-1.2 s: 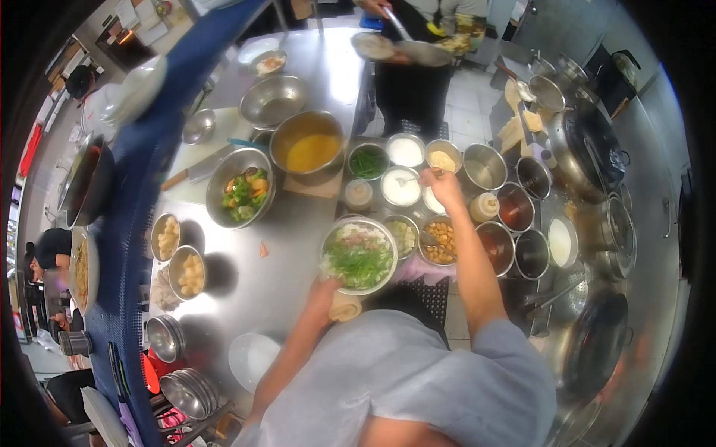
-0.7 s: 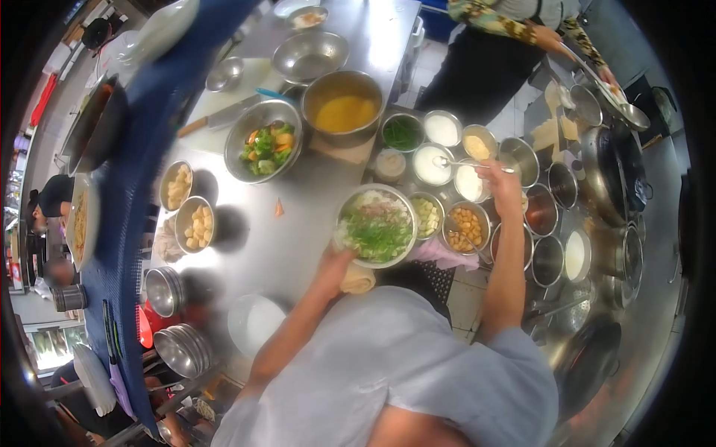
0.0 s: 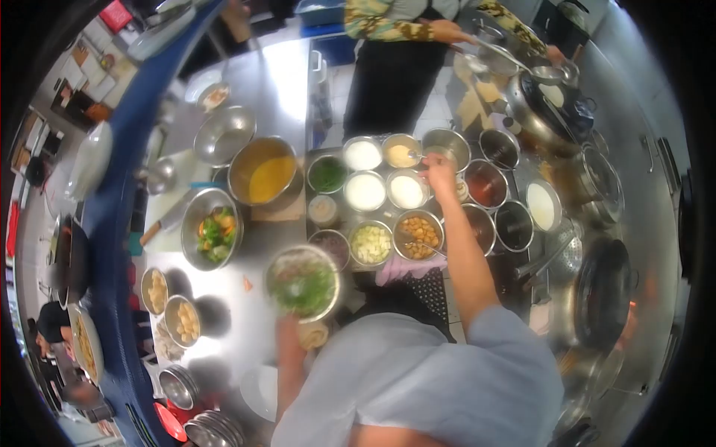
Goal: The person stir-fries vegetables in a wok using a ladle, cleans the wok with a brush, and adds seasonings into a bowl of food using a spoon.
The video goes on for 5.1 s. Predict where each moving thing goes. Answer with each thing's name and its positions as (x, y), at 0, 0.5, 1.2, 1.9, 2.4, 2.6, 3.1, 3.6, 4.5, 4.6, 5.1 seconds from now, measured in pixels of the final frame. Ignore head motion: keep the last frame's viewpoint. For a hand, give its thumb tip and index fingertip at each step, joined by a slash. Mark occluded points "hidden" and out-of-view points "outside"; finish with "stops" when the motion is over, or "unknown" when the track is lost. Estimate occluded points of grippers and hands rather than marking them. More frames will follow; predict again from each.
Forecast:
metal bowl of chopped greens and mixed food: (303, 284) (270, 306) (270, 306) (269, 306) (301, 277) (307, 269) (284, 309) (305, 294) (352, 248) (358, 244) (361, 247)
small metal seasoning spoon: (425, 159) (411, 156) (408, 155) (411, 158) (371, 189) (378, 184) (374, 152) (374, 157) (413, 163) (416, 150) (412, 154)
left hand: (298, 313)/(297, 302) (275, 332)/(284, 324) (274, 333)/(284, 325) (276, 332)/(284, 323) (297, 312)/(296, 303) (300, 304)/(296, 295) (286, 337)/(287, 330) (300, 322)/(296, 313) (339, 279)/(337, 266) (344, 274)/(344, 262) (348, 276)/(346, 263)
right hand: (432, 158)/(428, 156) (414, 147)/(413, 149) (417, 150)/(414, 149) (419, 153)/(415, 151) (397, 184)/(390, 182) (395, 183)/(391, 179) (376, 148)/(374, 150) (398, 150)/(389, 151) (426, 155)/(419, 158) (423, 146)/(419, 148) (416, 146)/(412, 147)

